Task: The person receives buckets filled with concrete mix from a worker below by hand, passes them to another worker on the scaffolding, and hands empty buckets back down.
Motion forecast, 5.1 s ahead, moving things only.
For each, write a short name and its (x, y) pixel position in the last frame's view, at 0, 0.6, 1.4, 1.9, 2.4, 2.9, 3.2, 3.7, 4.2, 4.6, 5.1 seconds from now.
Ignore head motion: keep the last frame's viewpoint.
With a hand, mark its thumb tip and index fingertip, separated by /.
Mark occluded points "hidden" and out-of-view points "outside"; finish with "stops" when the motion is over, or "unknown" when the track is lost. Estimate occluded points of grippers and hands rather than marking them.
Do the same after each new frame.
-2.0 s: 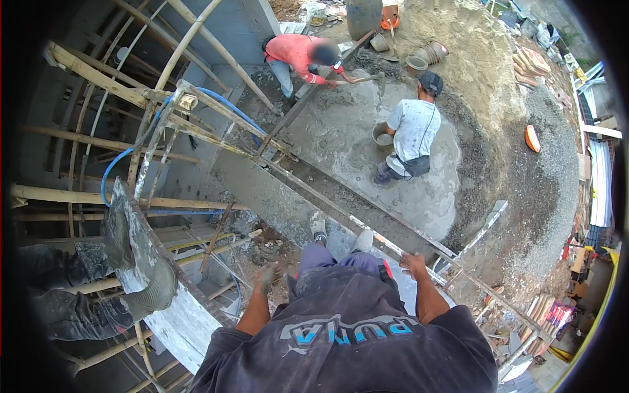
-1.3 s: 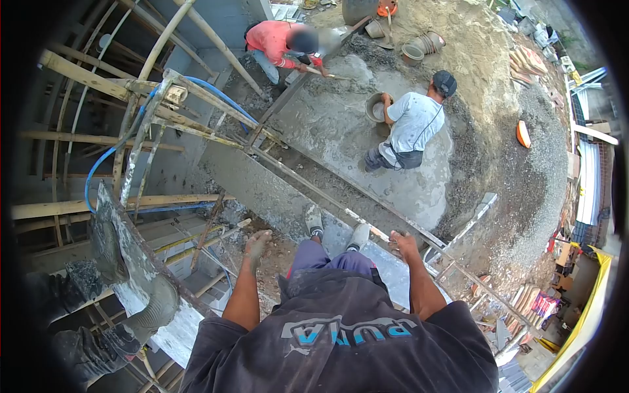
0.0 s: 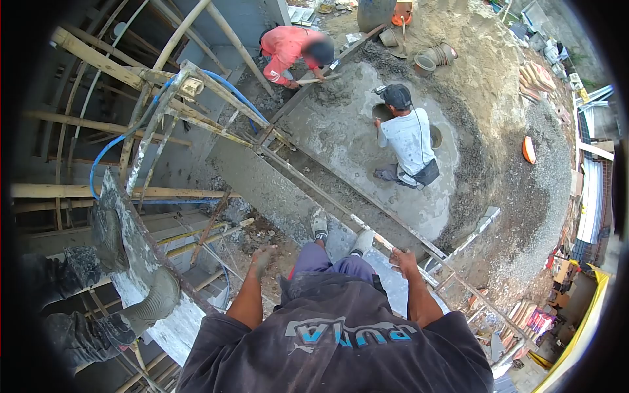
cement-coated bucket: (381, 113) (381, 113) (381, 113) (381, 113) (332, 134) (352, 165) (340, 340) (72, 286) hidden hidden hidden
left hand: (274, 246)/(274, 248) (280, 245)/(279, 247) (317, 191)/(316, 193) (341, 163)/(334, 150) (334, 183)/(332, 179) (320, 219)/(314, 217) (207, 294)/(213, 310) unknown
right hand: (394, 249)/(395, 251) (391, 248)/(392, 250) (340, 270)/(341, 275) (342, 274)/(342, 280) (346, 277)/(345, 282) (350, 270)/(353, 272) (328, 264)/(315, 253) (190, 371)/(142, 319) (302, 240)/(307, 218) (413, 267)/(415, 271) (391, 257)/(392, 257)

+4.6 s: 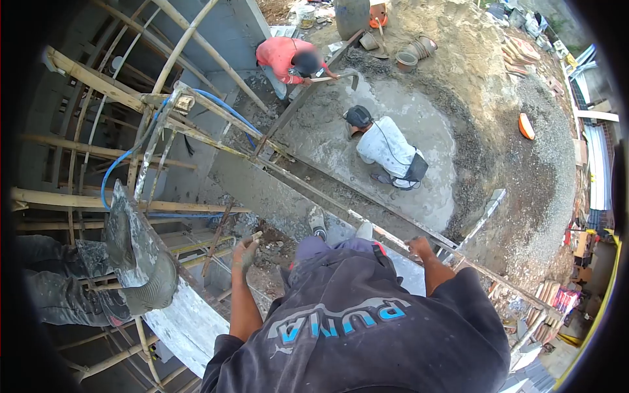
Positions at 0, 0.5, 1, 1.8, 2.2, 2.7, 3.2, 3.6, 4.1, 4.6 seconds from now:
cement-coated bucket: (342, 139) (342, 139) (342, 139) (342, 139) (317, 160) (296, 190) (149, 224) hidden hidden hidden
left hand: (258, 241)/(255, 238) (269, 249)/(270, 252) (310, 170)/(308, 172) (336, 143)/(331, 139) (323, 163)/(317, 165) (271, 177)/(261, 185) unknown
right hand: (405, 243)/(408, 248) (376, 232)/(380, 233) (339, 248)/(341, 254) (341, 265)/(343, 271) (340, 259)/(340, 265) (342, 235)/(337, 242) (246, 229)/(213, 220) (152, 203)/(155, 179) (400, 236)/(404, 239) (411, 250)/(411, 253)

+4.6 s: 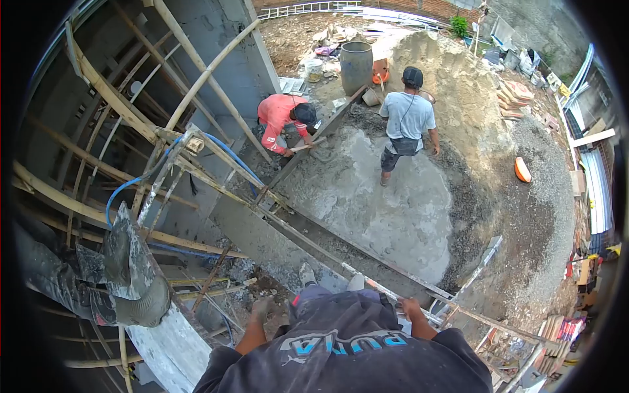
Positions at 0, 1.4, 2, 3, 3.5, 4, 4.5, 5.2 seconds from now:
left hand: (271, 297)/(273, 301) (271, 288)/(273, 291) (265, 285)/(266, 288) (255, 273)/(256, 277) (257, 269)/(257, 273) (256, 270)/(258, 274) (259, 275)/(260, 277) (257, 273)/(259, 279)
right hand: (398, 298)/(398, 302) (394, 271)/(395, 274) (383, 283)/(386, 286) (368, 279)/(371, 282) (368, 284)/(372, 287) stops

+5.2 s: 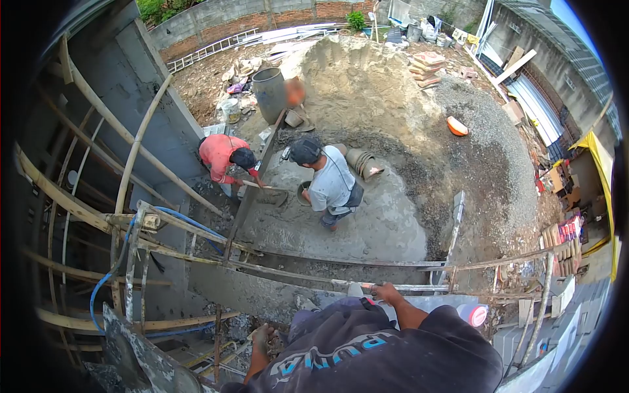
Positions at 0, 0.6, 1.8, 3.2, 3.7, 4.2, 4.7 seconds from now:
left hand: (265, 324)/(270, 328) (270, 331)/(273, 333) (275, 333)/(277, 336) stops

